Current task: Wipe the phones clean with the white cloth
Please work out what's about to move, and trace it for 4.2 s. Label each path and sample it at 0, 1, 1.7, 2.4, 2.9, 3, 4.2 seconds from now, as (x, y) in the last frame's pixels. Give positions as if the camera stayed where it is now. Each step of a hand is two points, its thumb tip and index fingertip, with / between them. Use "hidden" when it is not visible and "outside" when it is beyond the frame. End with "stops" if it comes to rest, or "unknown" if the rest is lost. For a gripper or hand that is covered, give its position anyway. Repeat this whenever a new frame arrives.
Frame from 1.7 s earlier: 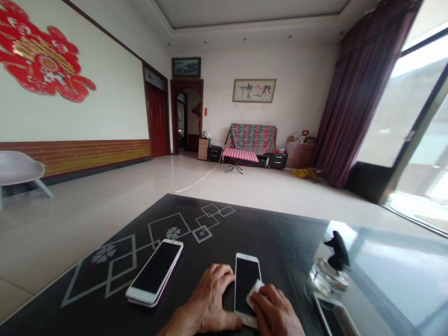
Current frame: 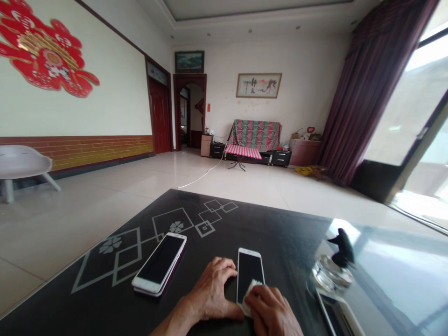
white cloth: (251, 295) (243, 253) (249, 295) (237, 249) (242, 262) (242, 266) (254, 290)
left hand: (245, 321)/(241, 278) (245, 324)/(239, 280) (241, 322)/(239, 283) (239, 321)/(237, 283) (239, 319)/(233, 284) (239, 320)/(233, 284) (241, 323)/(241, 278)
right hand: (253, 304)/(244, 303) (245, 261)/(237, 261) (252, 307)/(241, 307) (241, 248)/(237, 252) (243, 278)/(235, 280) (243, 283)/(235, 284) (263, 303)/(252, 306)

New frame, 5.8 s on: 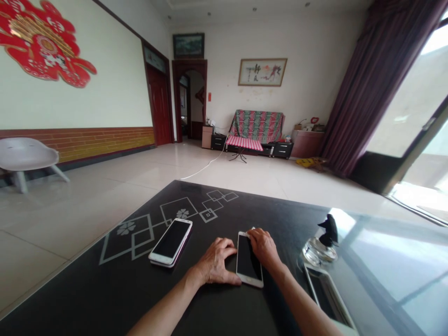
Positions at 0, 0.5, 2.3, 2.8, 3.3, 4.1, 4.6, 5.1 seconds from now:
white cloth: (251, 231) (255, 243) (253, 242) (249, 240) (254, 266) (247, 248) (253, 265) (246, 236)
left hand: (241, 289)/(242, 253) (238, 308)/(241, 265) unknown
right hand: (252, 234)/(247, 235) (258, 248)/(251, 248) (255, 245)/(248, 250) (248, 248)/(240, 249) (255, 277)/(243, 278) (250, 261)/(237, 259) (259, 284)/(245, 281) (249, 247)/(239, 243)

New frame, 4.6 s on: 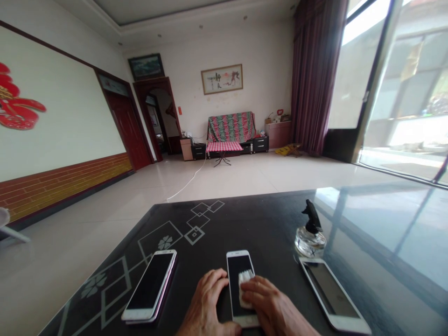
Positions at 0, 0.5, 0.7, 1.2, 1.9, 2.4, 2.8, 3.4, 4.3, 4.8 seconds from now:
white cloth: (245, 283) (235, 249) (234, 250) (226, 255) (229, 287) (232, 299) (238, 303) (252, 288) (247, 263) (259, 306)
left hand: (232, 334)/(231, 284) (231, 334)/(229, 283) (231, 334)/(229, 284) (236, 333)/(229, 283) (235, 335)/(225, 273) outside/(228, 274) outside/(231, 278) outside/(231, 278) stops
right hand: (255, 305)/(240, 306) (239, 261)/(229, 260) (237, 258)/(229, 261) (230, 266)/(221, 270) (239, 311)/(226, 316) (246, 325)/(233, 333) (253, 332)/outside (262, 305)/(248, 303) (254, 276)/(242, 270) (268, 327)/(253, 322)

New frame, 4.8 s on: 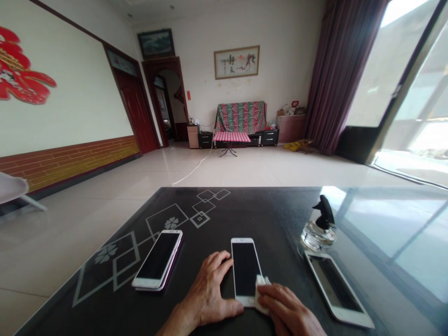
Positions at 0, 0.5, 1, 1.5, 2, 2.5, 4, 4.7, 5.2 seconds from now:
white cloth: (262, 289) (247, 240) (247, 243) (259, 289) (247, 243) (241, 235) (258, 259) (255, 291) (237, 285)
left hand: (239, 313)/(233, 262) (240, 314)/(234, 262) (242, 316)/(236, 261) (242, 316)/(237, 261) (243, 317)/(236, 262) (243, 316)/(236, 264) (242, 313)/(236, 268) (229, 297)/(236, 281) (228, 287)/(235, 281)
right hand: (270, 309)/(255, 302) (253, 248)/(243, 245) (253, 252)/(244, 248) (269, 311)/(255, 299) (252, 250)/(244, 246) (247, 241)/(239, 241) (265, 271)/(251, 265) (260, 316)/(245, 306) (242, 307)/(231, 304)

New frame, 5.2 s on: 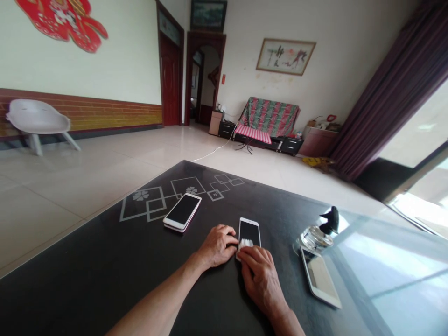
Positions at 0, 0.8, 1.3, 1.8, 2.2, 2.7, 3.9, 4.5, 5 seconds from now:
white cloth: (245, 245) (253, 246) (247, 243) (239, 227) (238, 216) (239, 226) (253, 250) (257, 250) (255, 240)
left hand: (234, 247)/(241, 245) (241, 265)/(240, 245) (241, 264)/(238, 245) (241, 264)/(234, 249) (242, 266)/(238, 242) (242, 265)/(234, 243) (237, 256)/(238, 246) (241, 263)/(239, 244) (241, 263)/(240, 244)
right hand: (246, 260)/(237, 256) (255, 255)/(246, 250) (250, 253)/(239, 248) (244, 237)/(234, 234) (243, 220)/(236, 220) (243, 238)/(234, 235) (257, 261)/(248, 260) (261, 259)/(256, 261) (259, 248)/(250, 244)

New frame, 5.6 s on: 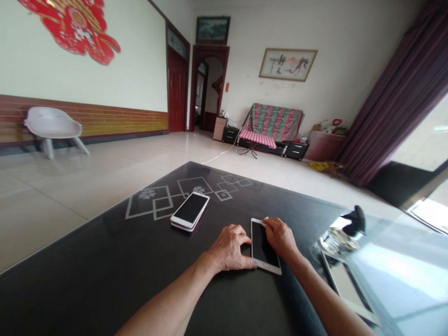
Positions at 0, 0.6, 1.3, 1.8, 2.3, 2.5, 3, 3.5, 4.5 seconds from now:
white cloth: (265, 220) (263, 218) (264, 219) (273, 233) (279, 251) (280, 255) (281, 256) (283, 260) (270, 256)
left hand: (258, 270)/(255, 245) (258, 270)/(254, 245) (258, 270)/(254, 245) (258, 269)/(254, 244) (258, 270)/(254, 246) (257, 270)/(254, 245) (255, 268)/(256, 248) (253, 266)/(257, 249) (247, 254)/(256, 246)
right hand: (270, 226)/(262, 224) (267, 223)/(259, 221) (270, 225)/(262, 222) (278, 240)/(268, 234) (284, 262)/(272, 254) (283, 263)/(273, 258) (284, 266)/(273, 263) (287, 275)/(279, 275) (275, 275)/(264, 272)

